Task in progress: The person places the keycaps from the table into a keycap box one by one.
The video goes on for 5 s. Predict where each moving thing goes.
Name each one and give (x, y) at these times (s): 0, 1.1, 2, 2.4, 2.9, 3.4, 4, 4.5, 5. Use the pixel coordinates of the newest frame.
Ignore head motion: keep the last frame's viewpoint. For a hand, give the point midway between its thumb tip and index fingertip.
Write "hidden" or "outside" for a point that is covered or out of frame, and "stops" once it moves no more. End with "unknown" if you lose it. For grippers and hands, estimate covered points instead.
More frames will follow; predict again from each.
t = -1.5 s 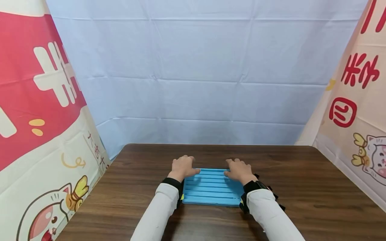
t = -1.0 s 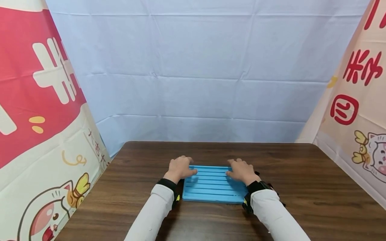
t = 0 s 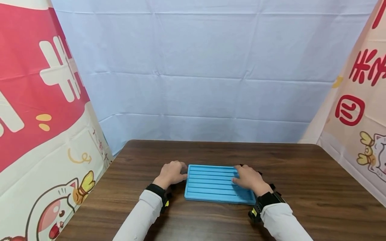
black keycap: hidden (183, 176) (183, 177) (182, 176) (180, 175) (178, 174) (176, 173) stops
left hand: (192, 172) (190, 176) (189, 177) (189, 177) (186, 177) (185, 176) (183, 175) stops
right hand: (238, 174) (244, 180) (252, 191) (256, 194) stops

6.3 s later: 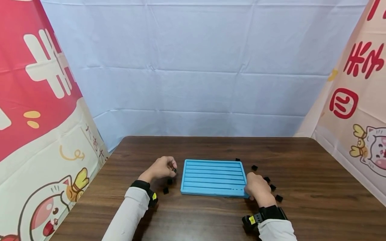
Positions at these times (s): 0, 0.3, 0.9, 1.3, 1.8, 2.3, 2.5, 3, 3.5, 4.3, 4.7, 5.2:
black keycap: (173, 169) (175, 170) (178, 170) (179, 171) (179, 171) (179, 171) (179, 171) (183, 170) (186, 172) stops
left hand: (180, 172) (182, 171) (186, 172) (186, 172) (185, 172) (184, 172) (184, 172) (190, 171) (192, 174) stops

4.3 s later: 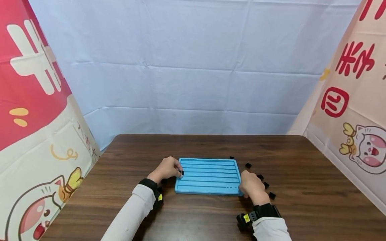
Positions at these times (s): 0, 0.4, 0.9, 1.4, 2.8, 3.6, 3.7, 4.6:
left hand: (187, 173) (187, 173) (187, 173) (188, 168) (180, 172) (175, 178) (175, 181) (173, 182)

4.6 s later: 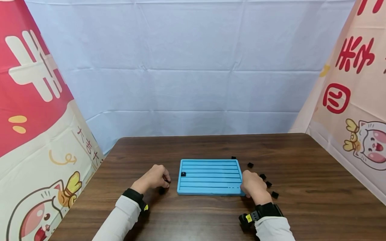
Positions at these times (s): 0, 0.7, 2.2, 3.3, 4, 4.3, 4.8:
black keycap: (166, 181) (165, 172) (170, 175) (172, 176) (174, 176) (175, 176) (179, 172)
left hand: (174, 183) (174, 174) (175, 176) (178, 178) (179, 178) (180, 177) (183, 173)

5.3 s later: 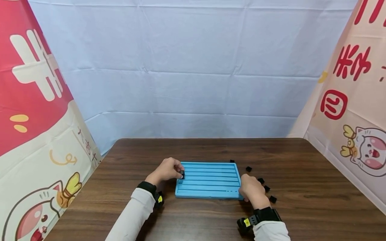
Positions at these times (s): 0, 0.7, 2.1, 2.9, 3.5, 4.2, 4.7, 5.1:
left hand: (188, 173) (192, 175) (192, 177) (196, 171) (196, 169) (185, 177) (176, 182) (172, 185)

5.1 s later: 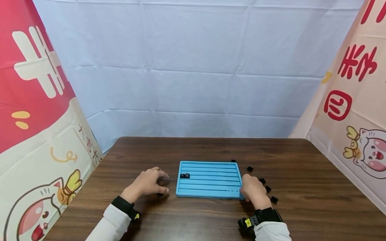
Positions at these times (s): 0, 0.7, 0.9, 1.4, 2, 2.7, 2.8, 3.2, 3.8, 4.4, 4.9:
black keycap: (160, 194) (161, 193) (161, 193) (162, 192) (161, 192) (160, 186) (161, 186) (161, 185) (160, 181) (161, 177) (168, 179)
left hand: (173, 184) (173, 190) (171, 193) (167, 195) (167, 196) (166, 190) (167, 190) (168, 188) (167, 184) (169, 180) (174, 181)

